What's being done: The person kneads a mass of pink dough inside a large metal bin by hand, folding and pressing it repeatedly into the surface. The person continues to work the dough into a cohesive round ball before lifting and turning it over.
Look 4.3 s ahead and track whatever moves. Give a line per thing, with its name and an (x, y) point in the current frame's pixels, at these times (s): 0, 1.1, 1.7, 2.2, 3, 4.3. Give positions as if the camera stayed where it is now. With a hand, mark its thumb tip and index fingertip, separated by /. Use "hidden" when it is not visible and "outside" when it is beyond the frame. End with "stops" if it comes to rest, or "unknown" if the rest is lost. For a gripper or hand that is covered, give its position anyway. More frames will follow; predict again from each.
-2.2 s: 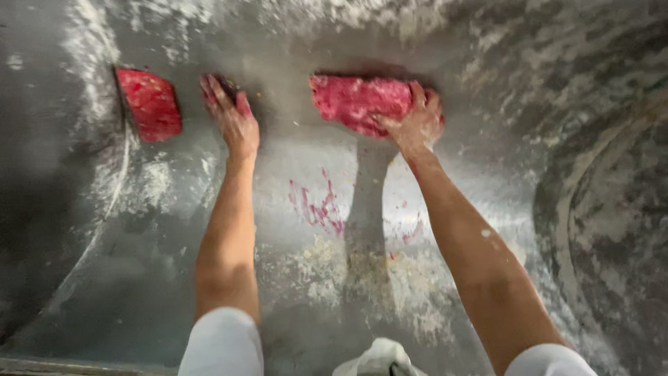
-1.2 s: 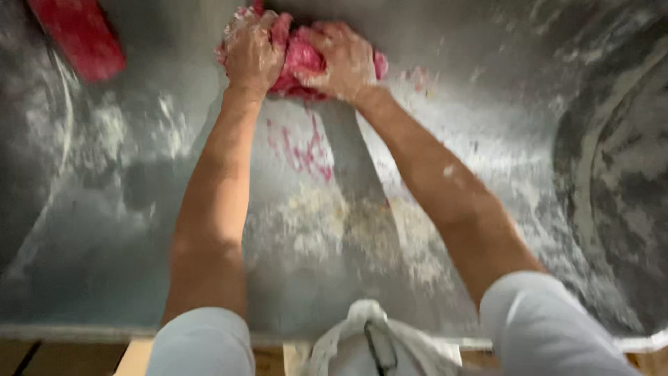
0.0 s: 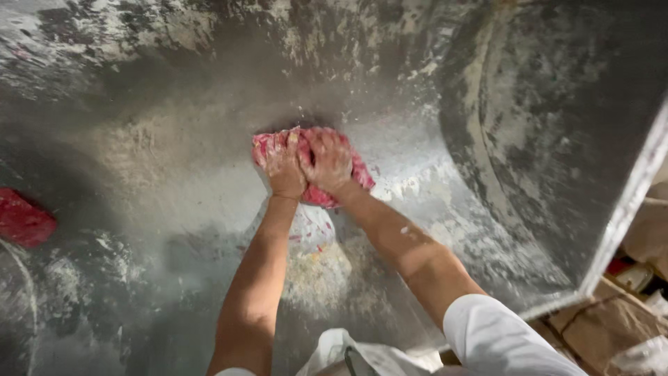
lump of pink dough: (311, 165) (332, 158) (329, 191) (324, 181) outside outside
left hand: (302, 151)/(296, 131) (326, 159)/(310, 133) (325, 192)/(318, 189) (309, 151)/(308, 159) (305, 322)/(325, 238) (376, 230)/(345, 189)
right hand: (300, 153)/(307, 134) (315, 125)/(333, 114) (323, 210)/(330, 200) (314, 180)/(318, 182) (338, 310)/(325, 307) (346, 216)/(360, 197)

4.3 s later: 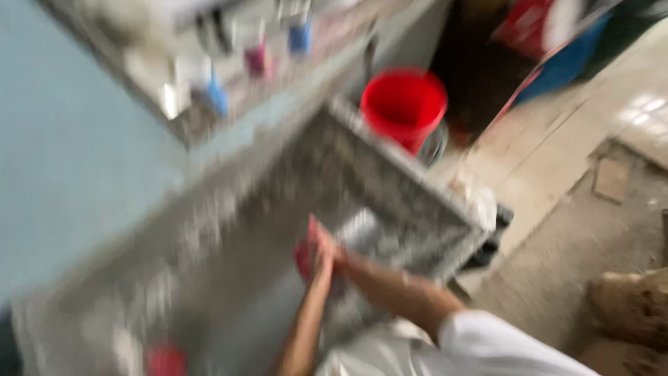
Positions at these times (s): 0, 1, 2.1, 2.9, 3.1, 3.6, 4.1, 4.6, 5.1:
left hand: (326, 231)/(310, 223) (354, 249)/(336, 234) (300, 217)/(281, 207) (309, 241)/(290, 223) (333, 227)/(317, 217) (327, 256)/(314, 247) (332, 260)/(325, 249) (297, 247)/(280, 233) (287, 233)/(285, 225)
right hand: (316, 238)/(316, 222) (317, 260)/(309, 245) (308, 242)/(294, 242) (277, 291)/(273, 254) (287, 250)/(285, 215) (291, 271)/(293, 266) (319, 228)/(318, 232) (323, 218)/(318, 225) (294, 221)/(278, 235)

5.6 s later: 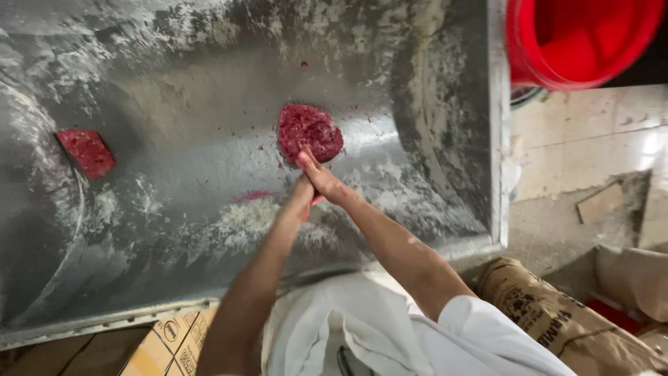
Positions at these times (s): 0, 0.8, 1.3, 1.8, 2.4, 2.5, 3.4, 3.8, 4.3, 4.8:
lump of pink dough: (309, 134) (304, 145) (303, 194) (298, 162) (326, 125) (334, 158) (306, 174) (298, 153) (308, 195) (293, 123)
left hand: (303, 163)/(322, 177) (304, 115)/(297, 102) (309, 194)/(296, 156) (301, 140)/(293, 116) (348, 124)/(337, 93) (351, 150)/(342, 122) (278, 136)/(270, 128) (267, 112)/(253, 103) (311, 186)/(297, 155) (298, 96)/(282, 80)
right hand: (303, 153)/(305, 146) (306, 120)/(307, 107) (305, 188)/(304, 160) (294, 124)/(307, 122) (347, 123)/(349, 99) (351, 151)/(352, 129) (285, 142)/(292, 137) (274, 122)/(286, 117) (302, 172)/(305, 155) (288, 79)/(297, 72)

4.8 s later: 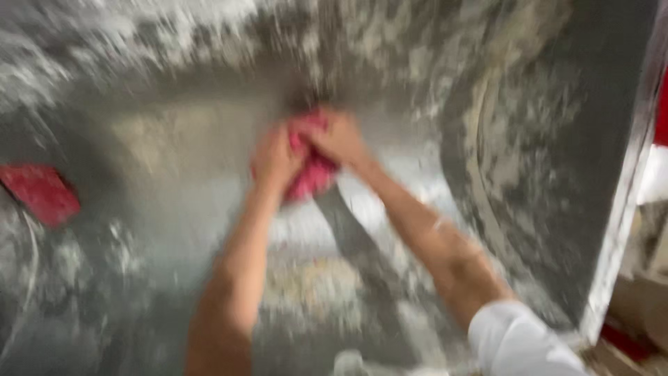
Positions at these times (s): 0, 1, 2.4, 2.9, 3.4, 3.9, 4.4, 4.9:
lump of pink dough: (303, 155) (318, 278) (272, 249) (225, 197) (314, 182) (410, 204) (408, 165) (409, 205)
left hand: (311, 146)/(291, 124) (355, 279)/(334, 247) (274, 257)/(257, 245) (188, 190)/(164, 186) (298, 174)/(288, 161) (420, 208)/(410, 186) (435, 145)/(429, 130) (411, 237)/(411, 197)
right hand: (298, 129)/(311, 115) (360, 302)/(353, 288) (293, 268)/(290, 243) (220, 221)/(206, 183) (325, 204)/(324, 177) (412, 207)/(419, 191) (415, 150)/(424, 138) (418, 216)/(439, 192)

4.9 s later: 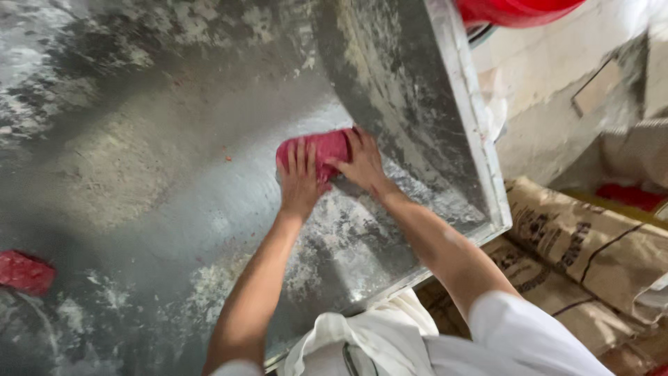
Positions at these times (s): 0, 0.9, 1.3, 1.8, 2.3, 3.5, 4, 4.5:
lump of pink dough: (317, 155) (294, 152) (283, 166) (297, 157) (289, 177) (292, 161) (302, 147) (302, 147)
left hand: (329, 186)/(311, 146) (287, 134)/(276, 120) (269, 136)/(264, 129) (284, 166)/(264, 147) (286, 156)/(280, 145) (314, 157)/(286, 125) (297, 218)/(285, 195) (312, 373)/(311, 354)
right hand: (331, 163)/(347, 133) (309, 162)/(301, 160) (282, 145)/(286, 133) (310, 148)/(308, 145) (278, 152)/(279, 137) (304, 124)/(313, 131) (295, 208)/(283, 194) (311, 354)/(305, 339)

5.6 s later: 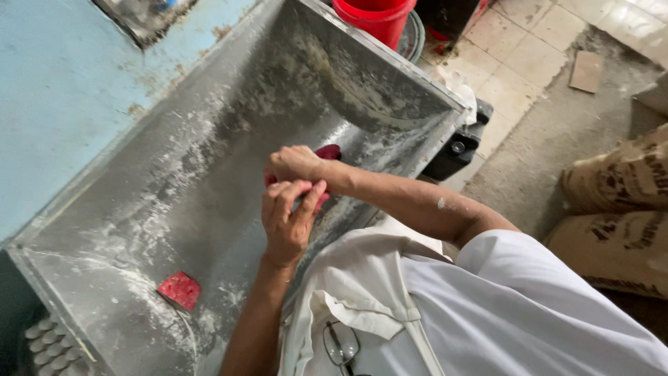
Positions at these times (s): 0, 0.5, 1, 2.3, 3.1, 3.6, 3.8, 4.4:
lump of pink dough: (318, 162) (318, 162) (318, 162) (318, 162) (318, 162) (300, 181) (305, 185) (307, 199)
left hand: (328, 199)/(323, 184) (249, 189)/(254, 172) (245, 181)/(244, 176) (270, 195)/(271, 184) (280, 196)/(271, 184) (289, 170)/(271, 154) (294, 168)/(278, 153) (275, 165)/(269, 159)
right hand: (276, 182)/(271, 183) (268, 189)/(250, 175) (291, 205)/(258, 181) (322, 239)/(312, 223) (321, 212)/(315, 198) (311, 139)/(322, 130) (303, 137)/(313, 138) (296, 185)/(293, 177)

